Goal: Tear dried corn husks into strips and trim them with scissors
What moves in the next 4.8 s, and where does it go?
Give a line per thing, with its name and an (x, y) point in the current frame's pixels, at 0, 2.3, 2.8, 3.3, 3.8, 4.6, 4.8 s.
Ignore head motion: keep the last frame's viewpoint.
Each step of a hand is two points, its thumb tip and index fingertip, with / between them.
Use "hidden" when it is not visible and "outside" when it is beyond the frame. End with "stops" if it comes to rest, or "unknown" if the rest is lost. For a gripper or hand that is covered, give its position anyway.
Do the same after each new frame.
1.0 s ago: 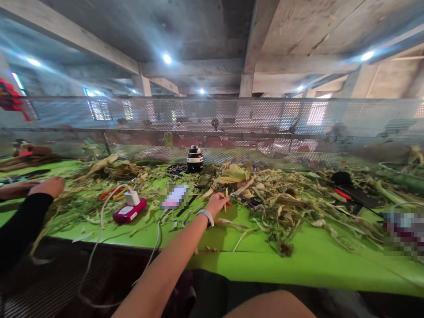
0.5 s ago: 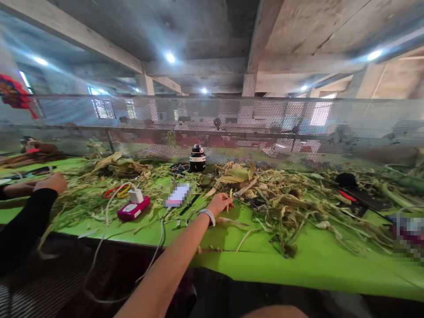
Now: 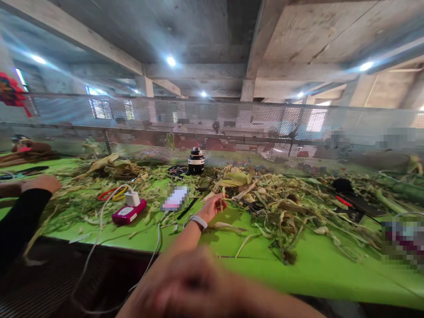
small pale green corn husk piece: (223, 193) (228, 201) (227, 201) (227, 200) (227, 201) (231, 200) (232, 200)

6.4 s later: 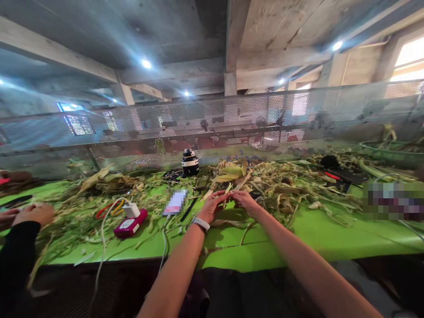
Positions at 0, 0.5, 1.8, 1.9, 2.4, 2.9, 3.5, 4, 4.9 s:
left hand: (229, 195)/(226, 193) (226, 195)/(228, 193) (217, 191)/(218, 189) (222, 193)/(223, 192) (226, 195)/(223, 194) (226, 197)/(222, 193) (226, 196)/(227, 194) (226, 197)/(228, 193) (225, 193)/(223, 192)
right hand: (228, 193)/(232, 199) (233, 192)/(235, 192) (236, 184)/(238, 191) (237, 183)/(238, 189) (227, 198)/(225, 200) (228, 196)/(227, 198) (225, 193)/(230, 196) (226, 192)/(231, 195) (226, 198)/(226, 200)

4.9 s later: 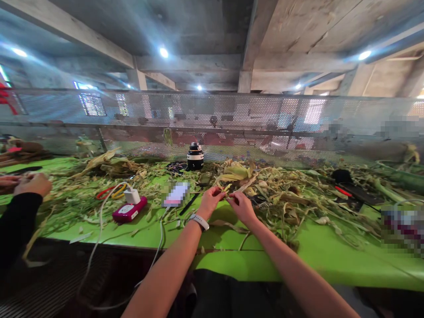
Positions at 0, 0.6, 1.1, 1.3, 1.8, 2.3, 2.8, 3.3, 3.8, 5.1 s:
left hand: (228, 194)/(226, 192) (232, 202)/(232, 199) (234, 200)/(232, 196) (234, 200)/(232, 195) (232, 202)/(233, 195) (234, 200)/(233, 193) (231, 201)/(232, 195) (228, 201)/(233, 194) (231, 195)/(231, 193) (228, 194)/(228, 193)
right hand: (228, 198)/(229, 200) (234, 195)/(233, 197) (232, 193)/(234, 198) (233, 193)/(235, 197) (233, 192)/(235, 197) (233, 191)/(236, 196) (231, 193)/(233, 198) (232, 192)/(234, 197) (230, 193)/(232, 196) (230, 198)/(226, 200)

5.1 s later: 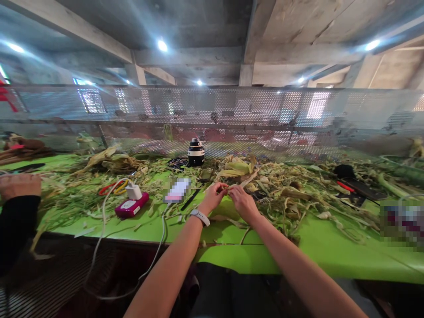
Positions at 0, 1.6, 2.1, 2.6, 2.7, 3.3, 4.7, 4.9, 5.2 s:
right hand: (230, 194)/(227, 195) (232, 191)/(229, 194) (234, 190)/(232, 194) (235, 188)/(233, 190) (235, 189)/(233, 190) (231, 190)/(234, 191) (232, 189)/(232, 191) (232, 190)/(231, 186) (231, 190)/(236, 187)

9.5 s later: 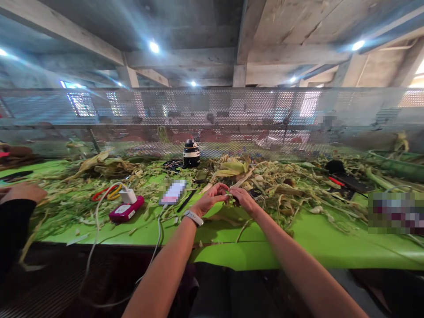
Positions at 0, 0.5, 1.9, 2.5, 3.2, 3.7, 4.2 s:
left hand: (229, 198)/(228, 191) (227, 189)/(227, 189) (231, 201)/(227, 205) (235, 206)/(230, 208) (231, 195)/(227, 199) (228, 191)/(224, 195) (228, 190)/(224, 192)

